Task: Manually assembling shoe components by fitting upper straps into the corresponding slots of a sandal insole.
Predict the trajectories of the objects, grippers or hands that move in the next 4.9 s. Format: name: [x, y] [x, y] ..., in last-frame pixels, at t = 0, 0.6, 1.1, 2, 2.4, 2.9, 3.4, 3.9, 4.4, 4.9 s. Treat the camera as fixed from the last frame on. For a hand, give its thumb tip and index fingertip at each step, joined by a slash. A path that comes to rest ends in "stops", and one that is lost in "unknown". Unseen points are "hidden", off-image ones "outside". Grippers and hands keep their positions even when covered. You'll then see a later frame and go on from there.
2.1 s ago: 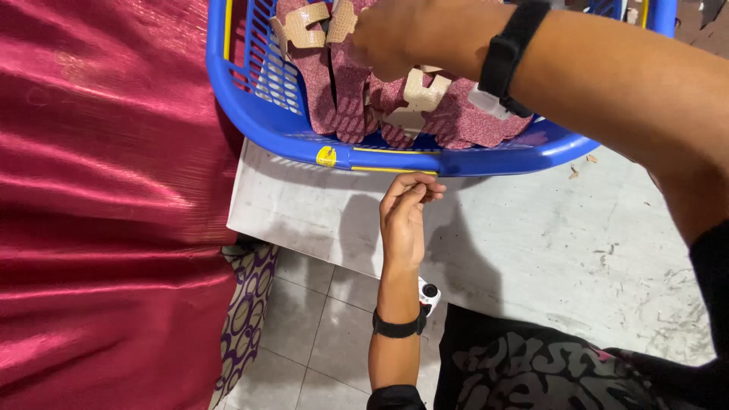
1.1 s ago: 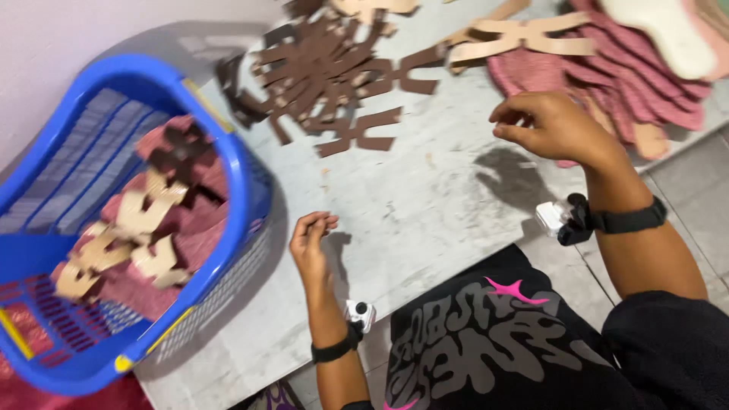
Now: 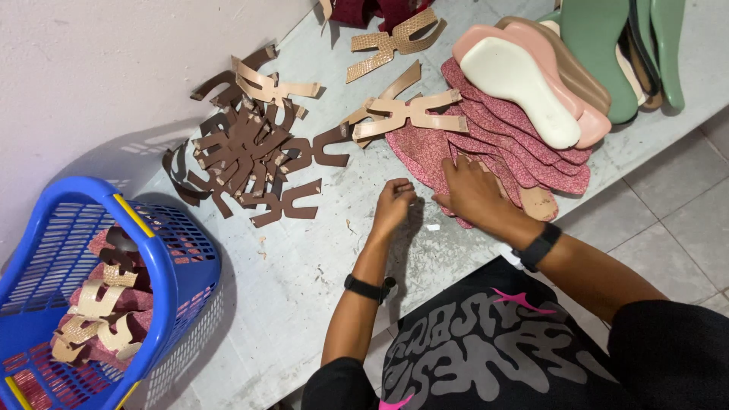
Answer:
pink patterned insole: [435, 169] [439, 177] [398, 207] [241, 260] [237, 260] [257, 253] [276, 243] [279, 258] stops
tan textured H-shaped strap: [409, 115] [409, 115] [409, 115] [409, 115] [385, 112] [395, 111] [338, 160] [308, 199] [253, 209] [250, 212]
left hand: [411, 193]/[407, 181] [424, 179]/[416, 182] [370, 208]/[365, 207] [213, 261]/[218, 244] [210, 264]/[211, 241] [233, 253]/[237, 233] [251, 249]/[249, 225] [251, 269]/[247, 244] [249, 266]/[247, 245] [251, 276]/[242, 247]
right hand: [435, 200]/[447, 170] [443, 200]/[457, 160] [439, 197]/[444, 170] [252, 279]/[250, 268] [363, 127]/[359, 111] [370, 119]/[382, 112] [289, 195]/[275, 185] [237, 217]/[262, 230] [219, 274]/[185, 260] [229, 300]/[198, 263]

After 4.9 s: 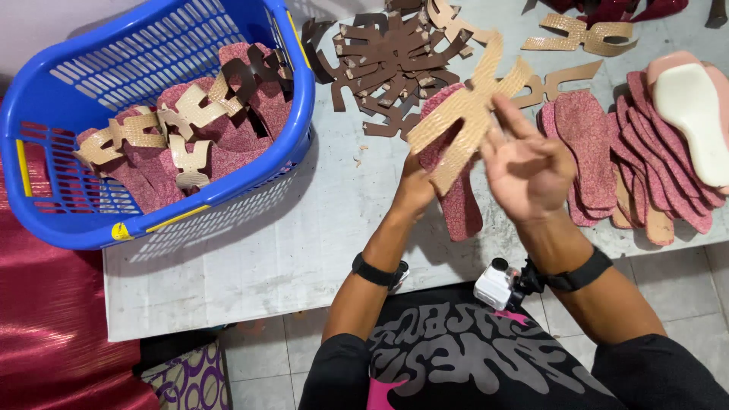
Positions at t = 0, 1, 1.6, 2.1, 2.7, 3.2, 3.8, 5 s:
pink patterned insole: [451, 165] [434, 176] [446, 192] [442, 198] [443, 204] [448, 208] [452, 215] [426, 226]
tan textured H-shaped strap: [476, 102] [454, 137] [470, 165] [468, 174] [469, 185] [466, 188] [461, 197] [445, 206]
left hand: [459, 158]/[458, 129] [435, 149]/[442, 139] [460, 169]/[463, 160] [459, 189]/[462, 173] [460, 198]/[465, 178] [467, 202]/[470, 177] [440, 184]/[433, 153] [423, 190]/[427, 173]
right hand: [540, 141]/[498, 98] [503, 151]/[505, 136] [484, 162]/[496, 119] [472, 166]/[483, 122] [466, 177]/[473, 139] [465, 178]/[481, 153] [463, 193]/[478, 175] [442, 198]/[450, 187]

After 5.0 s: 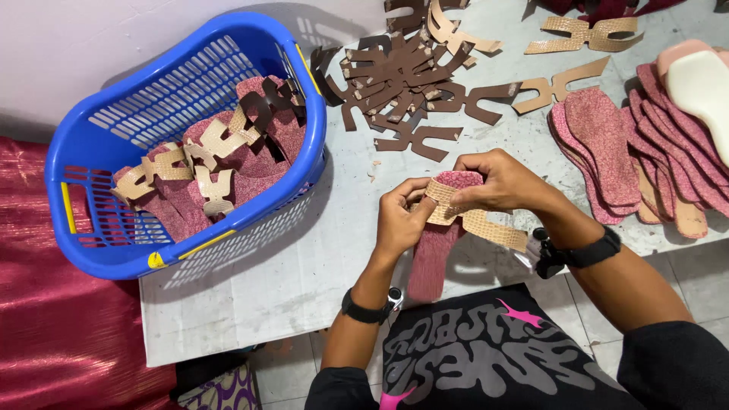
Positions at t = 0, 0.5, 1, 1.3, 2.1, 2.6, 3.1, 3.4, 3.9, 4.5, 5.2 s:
pink patterned insole: [440, 233] [437, 223] [433, 223] [423, 211] [427, 180] [431, 187] [440, 170] [453, 174] [504, 184] [539, 198] [531, 179]
tan textured H-shaped strap: [460, 211] [457, 200] [454, 199] [439, 184] [440, 181] [445, 191] [458, 167] [471, 157] [531, 164] [554, 163] [526, 140]
left hand: [434, 198]/[436, 181] [434, 191]/[431, 175] [429, 189]/[428, 175] [411, 182]/[407, 178] [411, 177]/[412, 170] [418, 173]/[417, 167] [435, 150]/[435, 138] [447, 144]/[448, 129] [508, 142]/[506, 134] [520, 166]/[526, 157] [489, 157]/[493, 144]
right hand: [452, 205]/[460, 193] [459, 178]/[459, 185] [452, 179]/[447, 184] [457, 159]/[470, 138] [460, 161]/[454, 144] [461, 168]/[452, 162] [463, 151]/[457, 146] [475, 139]/[475, 139] [534, 148]/[528, 145] [554, 143]/[552, 144] [594, 131]/[588, 108]

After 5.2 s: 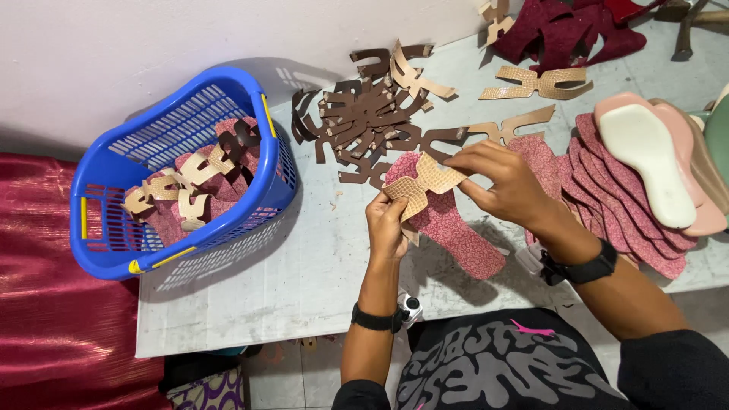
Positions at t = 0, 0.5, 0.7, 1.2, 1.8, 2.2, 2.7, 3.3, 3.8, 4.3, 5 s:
pink patterned insole: [442, 219] [448, 217] [449, 213] [454, 216] [452, 213] [457, 221] [458, 223] [470, 209] [458, 209] [452, 213] [466, 222]
tan textured H-shaped strap: [420, 186] [418, 179] [420, 178] [421, 177] [430, 184] [432, 185] [436, 189] [457, 166] [446, 167] [443, 173] [445, 186]
left hand: [404, 196]/[409, 184] [402, 193]/[406, 177] [404, 192]/[407, 177] [406, 191]/[410, 176] [414, 195]/[416, 183] [415, 197]/[419, 184] [417, 200]/[421, 187] [417, 208]/[409, 192] [436, 209]/[431, 194] [432, 207]/[425, 193] [403, 206]/[415, 192]
right hand: [458, 184]/[448, 164] [459, 176]/[455, 166] [459, 173]/[454, 161] [456, 185]/[449, 170] [454, 197]/[446, 181] [445, 193]/[437, 167] [447, 188]/[438, 180] [466, 172]/[458, 162] [456, 173]/[446, 163] [453, 179]/[444, 171] [457, 188]/[451, 179]

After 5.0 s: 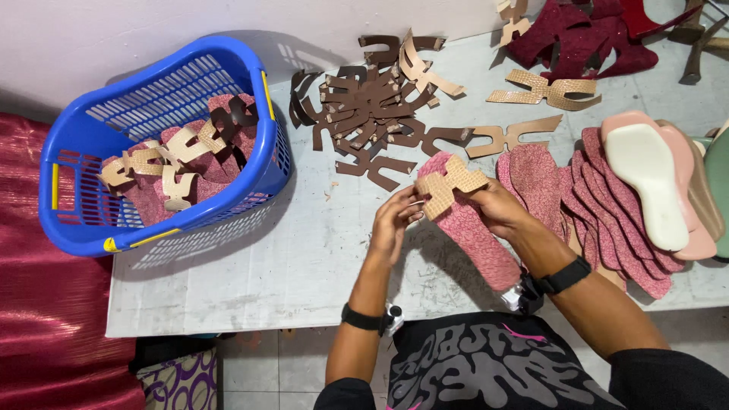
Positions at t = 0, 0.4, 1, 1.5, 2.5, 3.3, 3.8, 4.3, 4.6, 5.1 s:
pink patterned insole: [467, 223] [478, 235] [474, 236] [474, 231] [479, 234] [439, 219] [386, 219] [365, 224] [356, 228] [353, 222]
tan textured H-shaped strap: [449, 186] [445, 217] [440, 221] [433, 218] [445, 217] [412, 195] [361, 198] [340, 202] [330, 207] [323, 202]
left hand: [405, 202]/[418, 189] [425, 208]/[433, 200] [429, 219]/[434, 200] [420, 212]/[425, 197] [434, 211]/[438, 197] [401, 186]/[409, 172] [351, 191]/[355, 178] [328, 194]/[336, 180] [320, 199]/[327, 186] [314, 194]/[320, 182]
right hand: [460, 188]/[454, 178] [456, 213]/[445, 211] [447, 218]/[438, 221] [457, 220]/[442, 210] [459, 238]/[441, 222] [416, 220]/[400, 194] [370, 218]/[358, 194] [348, 224]/[337, 204] [341, 224]/[333, 205] [347, 200]/[348, 204]

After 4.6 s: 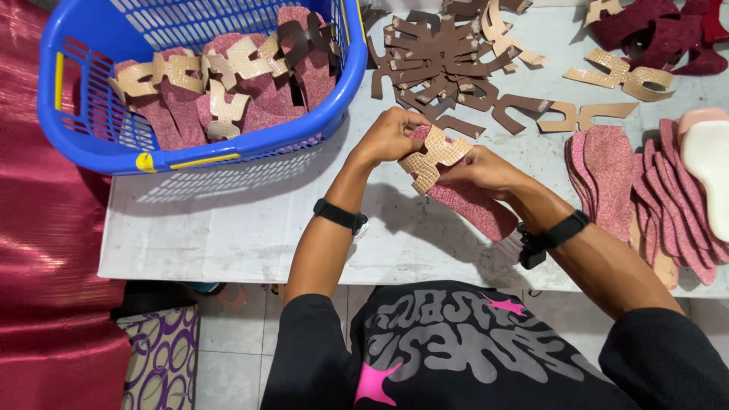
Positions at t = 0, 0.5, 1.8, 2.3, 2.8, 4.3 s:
pink patterned insole: [461, 186] [460, 178] [456, 194] [456, 210] [461, 226] [462, 219]
tan textured H-shaped strap: [432, 158] [425, 152] [425, 169] [423, 186] [428, 210] [438, 207]
left hand: [424, 148]/[434, 134] [419, 141]/[427, 128] [413, 155]/[421, 143] [414, 173]/[422, 162] [421, 201]/[426, 191] [425, 203]/[428, 192]
right hand: [443, 179]/[433, 157] [455, 153]/[453, 158] [431, 195]/[415, 169] [430, 208]/[421, 184] [450, 206]/[440, 199] [455, 203]/[449, 200]

